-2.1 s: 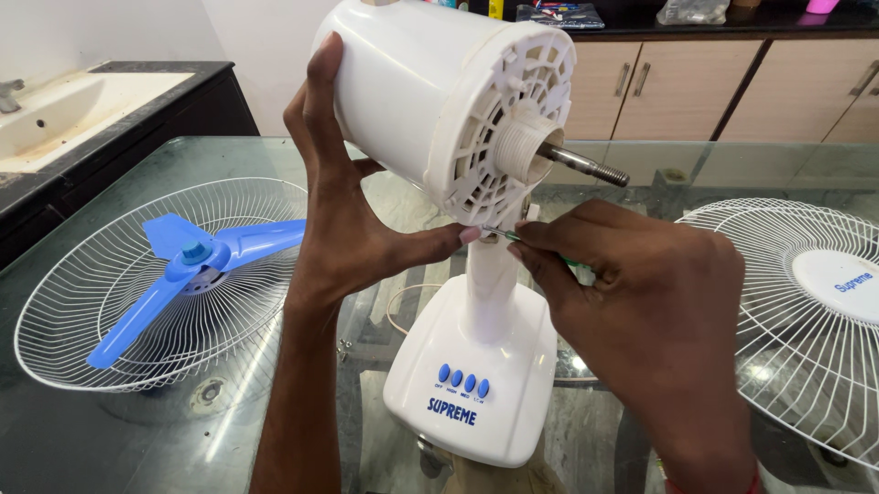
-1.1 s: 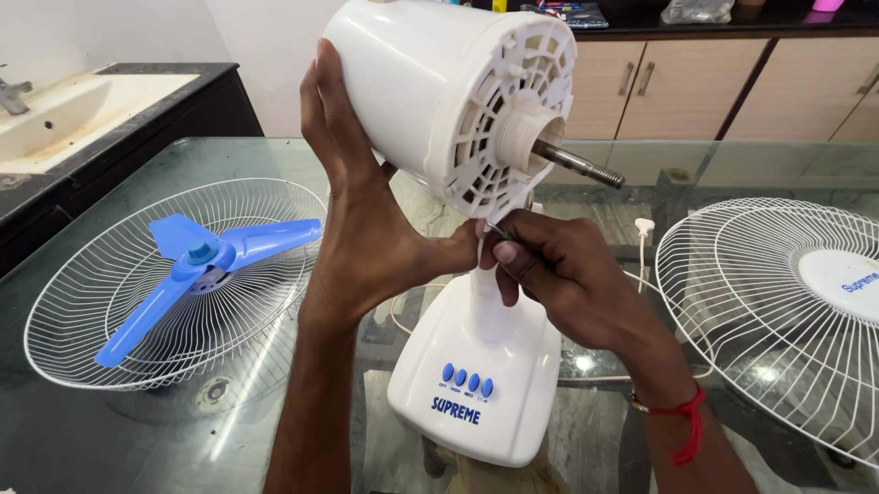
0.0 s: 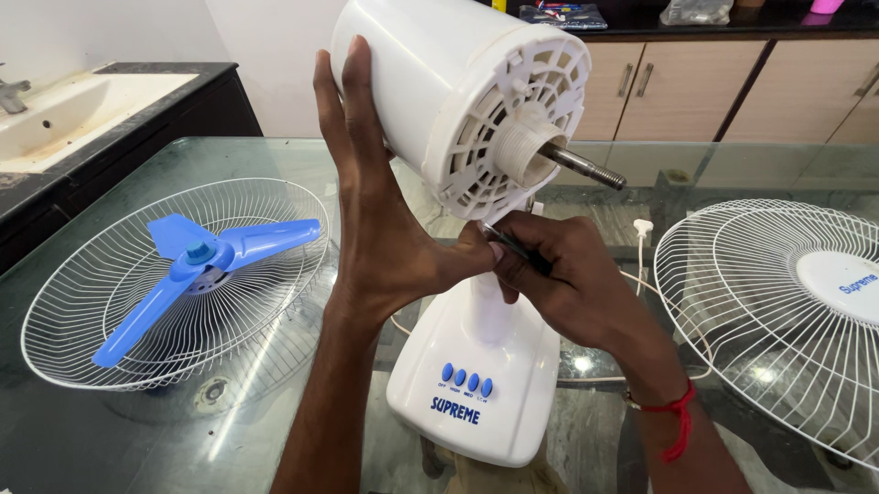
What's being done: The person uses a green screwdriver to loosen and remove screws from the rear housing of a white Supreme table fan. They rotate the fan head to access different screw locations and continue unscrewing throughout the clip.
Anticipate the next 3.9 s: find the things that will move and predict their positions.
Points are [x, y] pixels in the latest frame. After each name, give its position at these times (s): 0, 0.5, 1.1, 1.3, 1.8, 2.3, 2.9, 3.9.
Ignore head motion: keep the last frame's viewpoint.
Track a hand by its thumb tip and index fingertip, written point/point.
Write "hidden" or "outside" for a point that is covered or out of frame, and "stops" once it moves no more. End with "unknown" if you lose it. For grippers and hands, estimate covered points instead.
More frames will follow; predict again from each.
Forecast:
green screwdriver: [522, 251] [553, 234] [530, 248] [533, 254] [545, 255] [545, 258] [509, 248] [499, 245]
left hand: [487, 237]/[344, 76] [482, 232]/[342, 69] [472, 228]/[344, 65] [471, 228]/[342, 65] [473, 230]/[342, 66] [473, 232]/[339, 68] [472, 228]/[336, 65] [476, 235]/[334, 47]
right hand: [494, 256]/[490, 263] [512, 252]/[528, 239] [501, 251]/[510, 247] [506, 256]/[532, 231] [511, 264]/[534, 255] [508, 260]/[526, 254] [496, 252]/[503, 257] [486, 247]/[500, 255]

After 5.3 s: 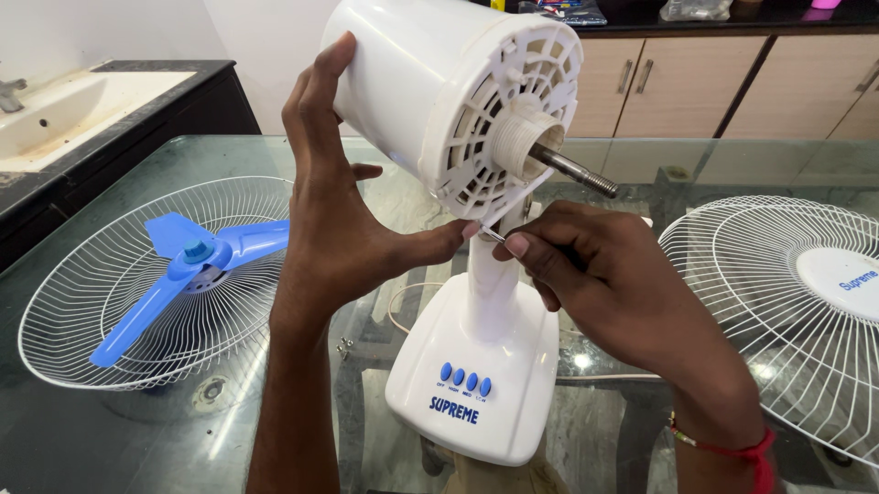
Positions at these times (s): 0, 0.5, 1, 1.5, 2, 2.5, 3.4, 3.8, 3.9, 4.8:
green screwdriver: [503, 240] [549, 256] [546, 260] [516, 244] [504, 243] [535, 259] [492, 237] [481, 240] [478, 237] [511, 282]
left hand: [471, 234]/[335, 59] [476, 229]/[334, 65] [474, 228]/[332, 61] [470, 226]/[336, 58] [483, 232]/[335, 59] [469, 230]/[333, 58] [468, 230]/[335, 57] [461, 238]/[327, 61] [461, 238]/[327, 61] [439, 211]/[300, 85]
right hand: [512, 247]/[511, 262] [509, 242]/[508, 233] [508, 243]/[501, 222] [503, 238]/[499, 229] [500, 237]/[494, 232] [507, 237]/[507, 233] [497, 235]/[488, 249] [479, 239]/[478, 254] [480, 234]/[475, 255] [495, 237]/[477, 255]

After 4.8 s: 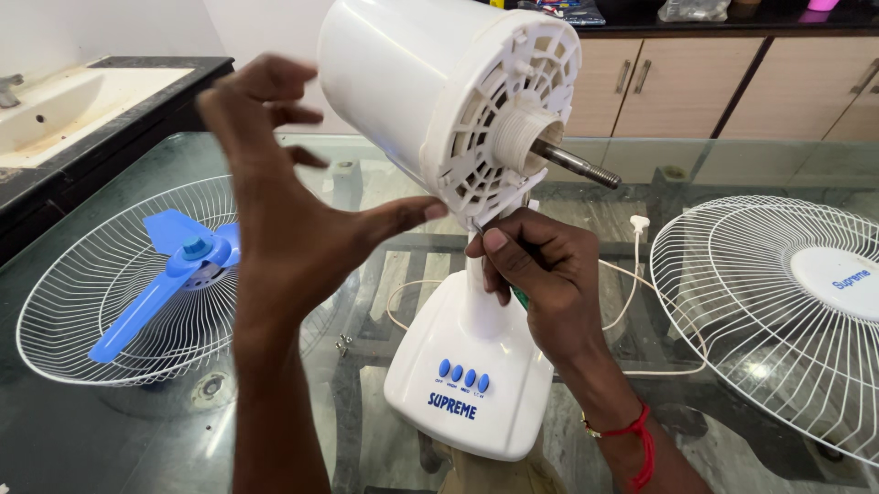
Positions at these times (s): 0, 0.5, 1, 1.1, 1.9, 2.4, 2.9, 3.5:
green screwdriver: [511, 280] [516, 286] [516, 293] [518, 295] [500, 270] [491, 257] stops
left hand: [440, 209]/[303, 85] [478, 318]/[456, 308] [514, 308]/[520, 294] [514, 309]/[525, 291] [496, 302]/[510, 286] [495, 299]/[499, 269] [493, 275]/[502, 264] [498, 293]/[514, 270]
right hand: [495, 235]/[477, 254] [488, 240]/[479, 240] [487, 244]/[479, 236] [488, 244]/[481, 235] [479, 227]/[581, 160] [470, 229]/[596, 167] [462, 230]/[589, 165] [472, 226]/[582, 173]

